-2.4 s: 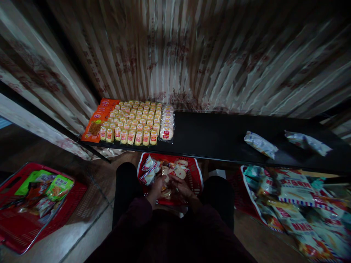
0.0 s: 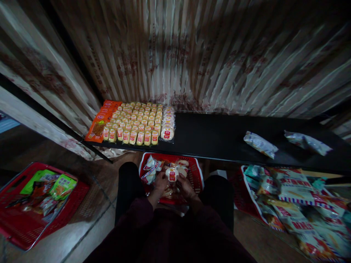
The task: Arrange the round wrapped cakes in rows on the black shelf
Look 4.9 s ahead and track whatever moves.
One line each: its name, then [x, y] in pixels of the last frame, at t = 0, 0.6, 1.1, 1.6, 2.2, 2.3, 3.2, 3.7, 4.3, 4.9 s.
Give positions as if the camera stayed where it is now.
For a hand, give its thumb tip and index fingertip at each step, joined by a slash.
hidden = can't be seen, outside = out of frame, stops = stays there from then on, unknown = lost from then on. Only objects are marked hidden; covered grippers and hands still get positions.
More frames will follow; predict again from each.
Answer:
round wrapped cake with red label: [172, 175] [173, 172] [172, 171] [174, 169] [172, 161] [171, 158] [168, 142] [169, 140] [169, 139] [167, 137]
left hand: [169, 177]/[169, 174] [168, 174]/[169, 170] [166, 173]/[167, 169] [167, 170]/[168, 166] [165, 162]/[166, 159] [164, 159]/[165, 156] [162, 150]/[162, 141] [165, 149]/[163, 138] [166, 150]/[165, 140] [168, 154]/[169, 141]
right hand: [177, 175]/[173, 172] [177, 174]/[174, 169] [177, 174]/[175, 168] [180, 173]/[178, 169] [177, 165]/[178, 161] [176, 162]/[177, 159] [173, 145]/[173, 143] [173, 142]/[173, 141] stops

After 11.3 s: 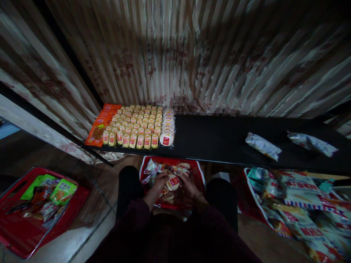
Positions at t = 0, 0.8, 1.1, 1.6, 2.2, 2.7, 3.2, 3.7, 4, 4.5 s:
round wrapped cake with red label: [173, 182] [171, 177] [171, 177] [172, 175] [173, 175] [171, 177] [169, 181] [167, 179] [171, 179] [175, 178]

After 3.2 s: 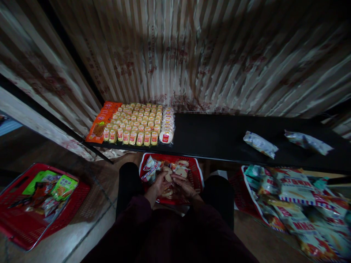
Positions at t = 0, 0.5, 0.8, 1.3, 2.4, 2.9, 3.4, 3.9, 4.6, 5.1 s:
round wrapped cake with red label: [168, 178] [166, 175] [170, 175] [173, 174] [170, 169] [170, 161] [168, 151] [167, 144] stops
left hand: [167, 174]/[169, 174] [164, 174]/[167, 174] [166, 173]/[168, 174] [171, 180]/[168, 173] [167, 171]/[166, 167] [165, 165]/[163, 162] [163, 156]/[162, 153] [161, 151]/[158, 145] [160, 149]/[161, 145] [161, 150]/[162, 145]

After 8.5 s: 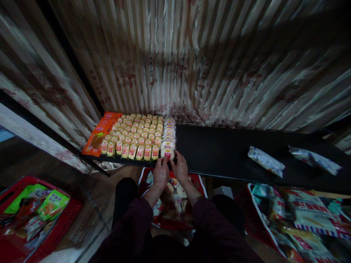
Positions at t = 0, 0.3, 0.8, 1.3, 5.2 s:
left hand: [166, 166]/[167, 157] [166, 166]/[167, 157] [165, 169]/[167, 159] [166, 168]/[168, 159] [169, 192]/[167, 186]
right hand: [171, 158]/[175, 151] [171, 158]/[174, 152] [172, 161]/[173, 159] [172, 160]/[173, 157] unknown

